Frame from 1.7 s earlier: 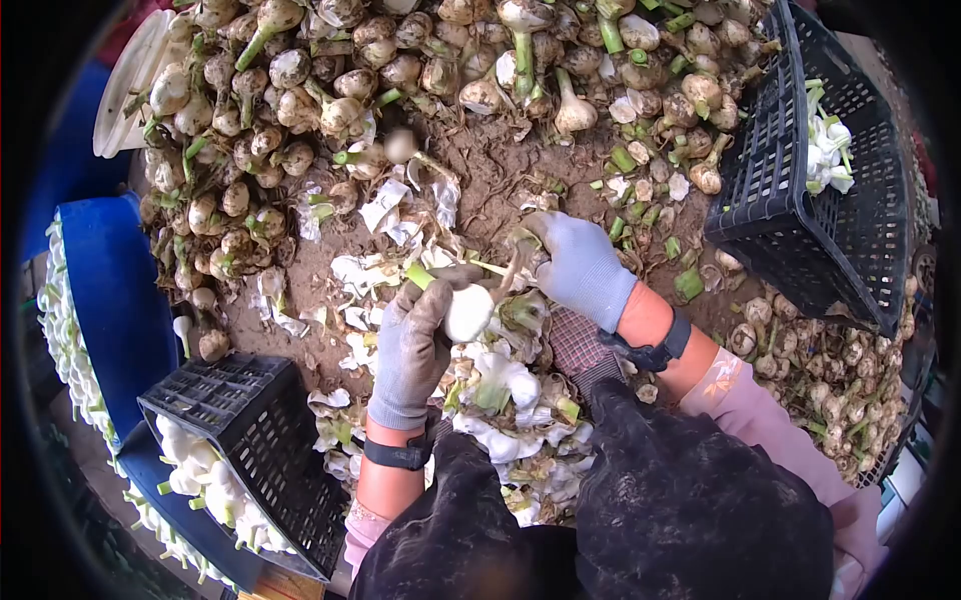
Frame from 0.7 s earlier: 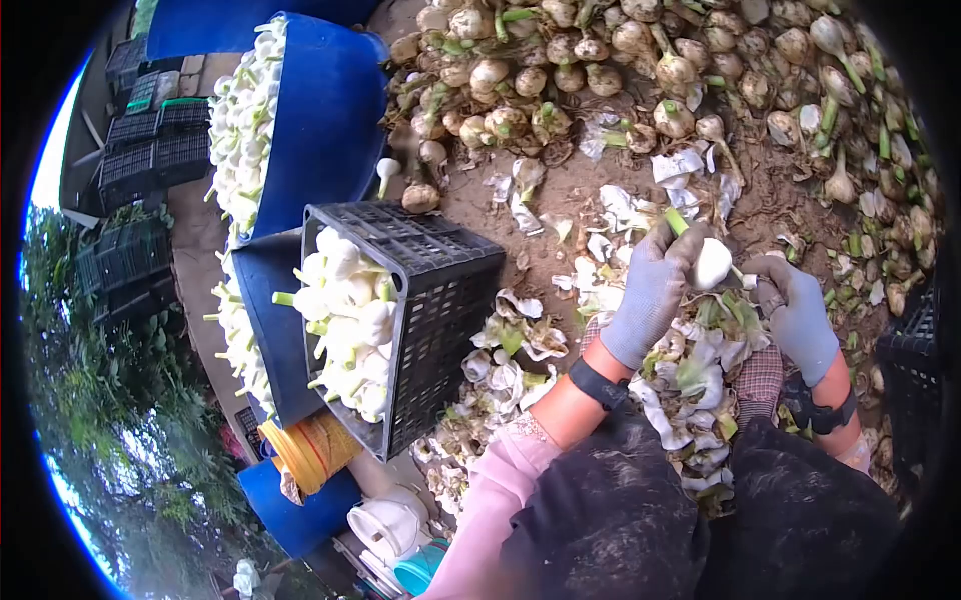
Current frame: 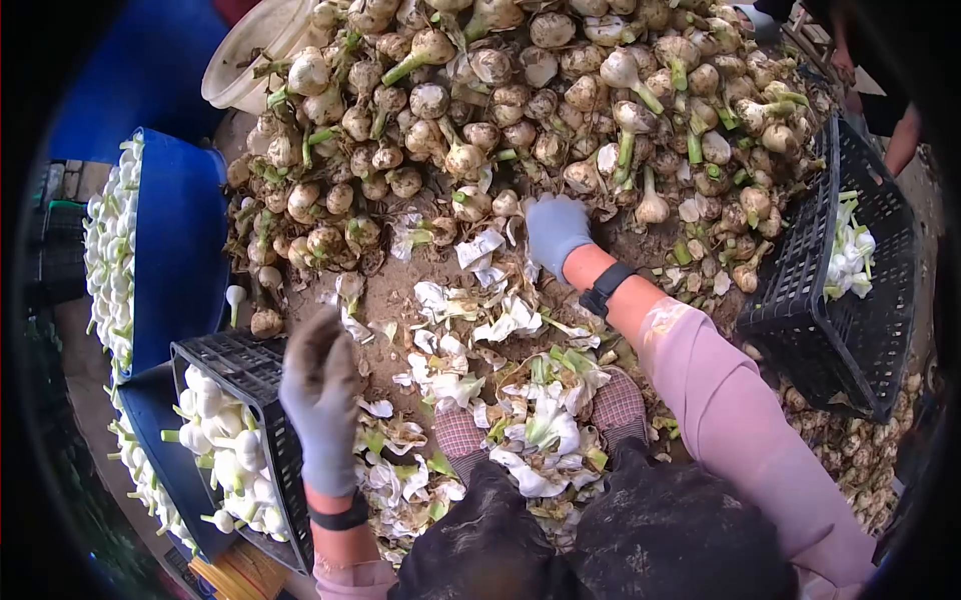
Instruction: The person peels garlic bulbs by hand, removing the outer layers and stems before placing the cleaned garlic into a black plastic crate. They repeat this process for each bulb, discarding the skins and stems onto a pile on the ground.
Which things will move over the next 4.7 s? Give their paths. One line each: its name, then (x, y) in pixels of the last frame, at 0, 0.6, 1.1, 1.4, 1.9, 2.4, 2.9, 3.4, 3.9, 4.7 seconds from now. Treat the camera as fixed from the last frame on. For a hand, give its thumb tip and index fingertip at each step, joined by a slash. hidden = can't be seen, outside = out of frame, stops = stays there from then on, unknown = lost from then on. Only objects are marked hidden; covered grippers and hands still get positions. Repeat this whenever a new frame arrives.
garlic bulb with dry stem: (506, 202) (515, 323) (528, 342) (530, 344) (523, 333) (519, 331) (534, 340) (501, 317) (887, 285) hidden
garlic bulb with leafy stem: hidden (686, 197) (686, 197) (686, 197) (686, 197) (686, 197) (686, 197) (686, 197) (697, 184) (546, 338)
left hand: (339, 348)/(322, 315) (526, 343)/(508, 302) (540, 352)/(540, 321) (544, 350)/(536, 315) (525, 333)/(515, 306) (508, 314)/(524, 307) (558, 360)/(539, 309) (487, 309)/(500, 295) (550, 262)/(548, 235) (565, 357)/(547, 304)
right hand: (537, 231)/(538, 209) (529, 311)/(525, 321) (552, 333)/(551, 334) (561, 340)/(565, 328) (554, 332)/(563, 318) (545, 342)/(537, 329) (582, 320)/(563, 297) (642, 311)/(633, 293) (682, 213)/(673, 193) (570, 335)/(581, 333)

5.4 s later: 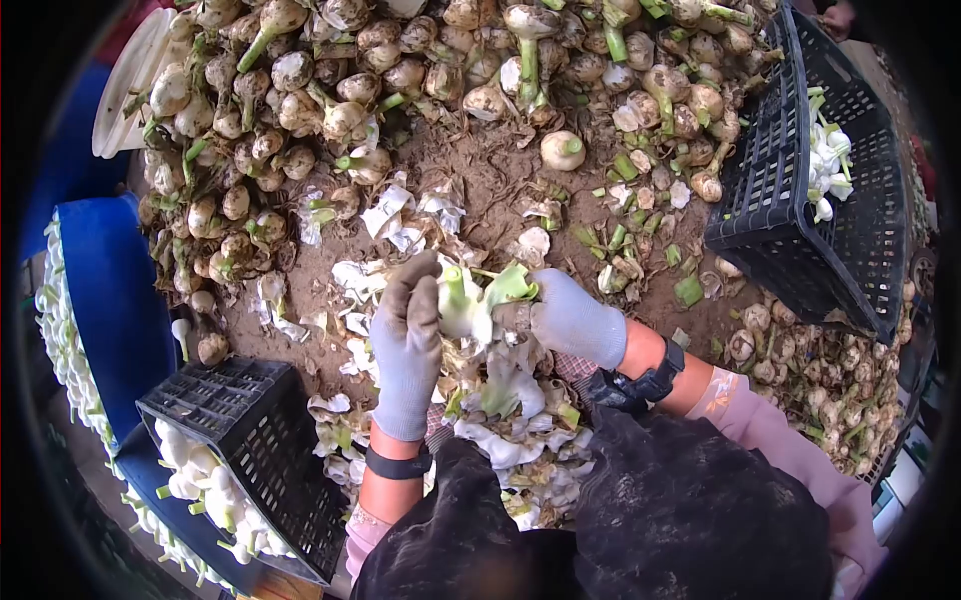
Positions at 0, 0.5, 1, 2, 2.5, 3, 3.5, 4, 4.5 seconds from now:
garlic bulb with leafy stem: (456, 307) (378, 287) (390, 280) hidden hidden hidden hidden hidden hidden
garlic bulb with long pale stem: (562, 150) (562, 150) (562, 150) (416, 291) (427, 315) (427, 306) (415, 304) (404, 320) (323, 331)
left hand: (440, 287)/(426, 261) (336, 295)/(359, 269) (369, 295)/(374, 285) (365, 386)/(318, 340) (473, 329)/(435, 274) (458, 315)/(427, 271) (411, 300)/(430, 266) (403, 295)/(415, 284) (306, 318)/(327, 303)
right hand: (493, 317)/(483, 310) (552, 430)/(542, 423) (455, 285)/(458, 261) (452, 256)/(440, 241) (456, 290)/(463, 312) (455, 276)/(466, 296) (461, 304)/(446, 268) (468, 315)/(462, 294) (415, 324)/(379, 277)

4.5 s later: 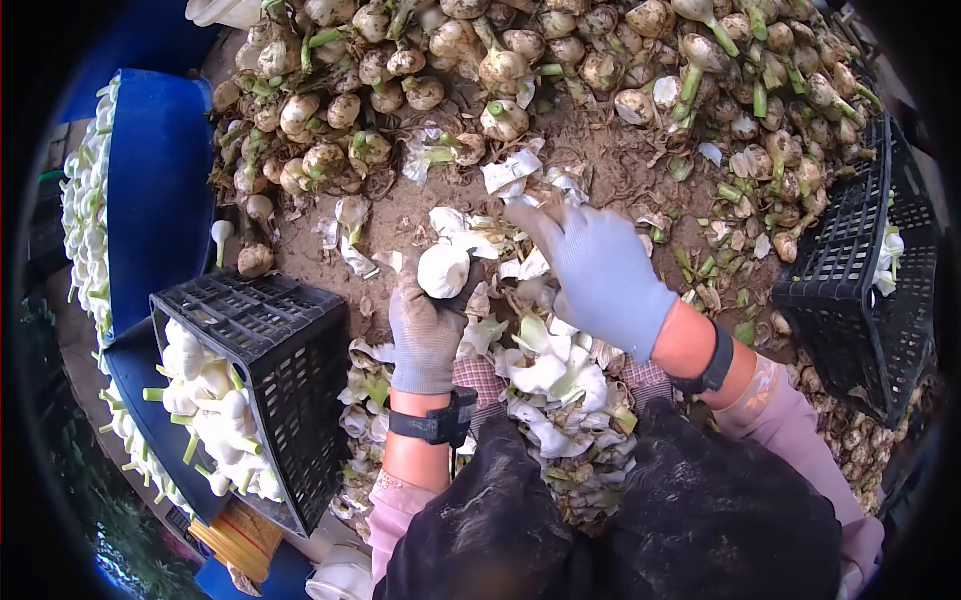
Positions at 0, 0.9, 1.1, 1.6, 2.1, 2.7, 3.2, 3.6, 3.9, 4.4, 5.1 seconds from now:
garlic bulb with long pale stem: (443, 270) (485, 285) (496, 288) (583, 321) (582, 292) (584, 285) (634, 262) hidden hidden hidden hidden
small garlic bulb: (468, 148) (496, 271) (516, 270) (553, 260) (573, 272) (565, 236) (591, 212) hidden hidden hidden hidden
small garlic bulb with slender stem: hidden hidden hidden hidden hidden hidden (728, 168) (727, 152) (659, 236) (646, 258) (645, 265)
left hand: (401, 253)/(429, 244) (509, 276)/(477, 227) (538, 294)/(504, 238) (533, 243)/(570, 225) (572, 269)/(572, 240) (562, 241)/(572, 225) (592, 201)/(607, 205) (648, 209)/(629, 171) (637, 269)/(634, 207) (613, 276)/(606, 232) (621, 246)/(605, 226)
right hand: (537, 291)/(517, 233) (510, 238)/(506, 258) (537, 248)/(534, 271) (600, 269)/(602, 256) (609, 290)/(597, 279) (627, 356)/(596, 320) (637, 339)/(618, 329) (699, 172)/(689, 158) (656, 226)/(638, 223) (644, 248)/(628, 258) (635, 282)/(621, 269)

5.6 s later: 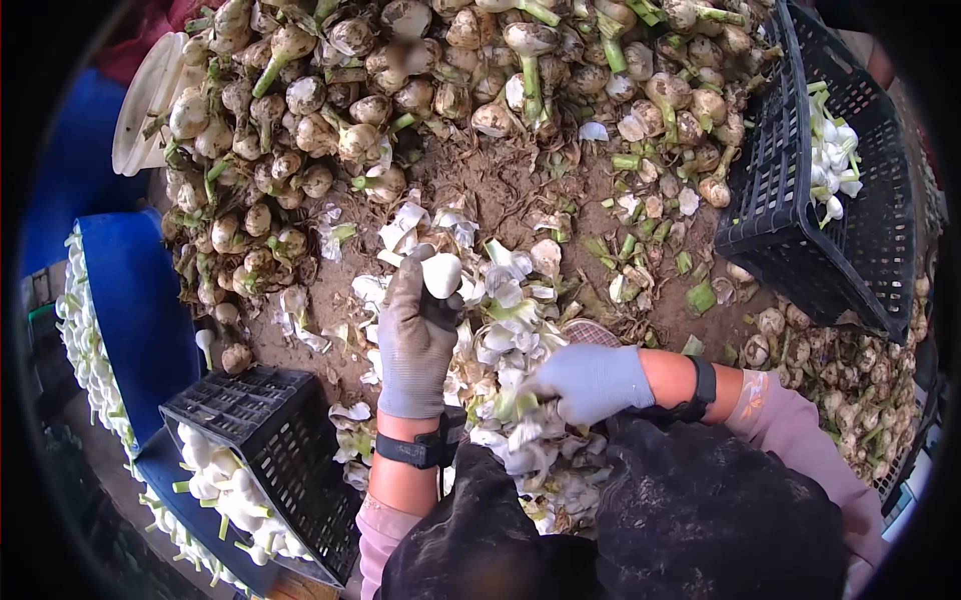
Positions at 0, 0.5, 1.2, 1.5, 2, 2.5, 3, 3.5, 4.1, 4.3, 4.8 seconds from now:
garlic bulb with thick green stem: (384, 183) (374, 181) (478, 283) (457, 278) (474, 293) (422, 269) hidden hidden hidden hidden hidden
muddy garlic bulb: hidden hidden hidden hidden hidden hidden (711, 104) (645, 189) (522, 310) (505, 292) (492, 296)
left hand: (407, 267)/(427, 251) (382, 180)/(374, 173) (499, 309)/(466, 249) (460, 288)/(444, 238) (496, 287)/(475, 259) (373, 268)/(404, 242) (507, 240)/(515, 224) (558, 295)/(532, 238) (537, 326)/(514, 276) (466, 286)/(486, 259) (463, 266)/(461, 248)
right hand: (549, 420)/(535, 411) (523, 270)/(507, 233) (500, 263)/(497, 276) (497, 278)/(494, 244) (504, 308)/(496, 286) (564, 381)/(551, 365) (696, 143)/(698, 97) (633, 204)/(645, 167) (542, 289)/(537, 286) (538, 281)/(540, 270) (529, 311)/(517, 298)

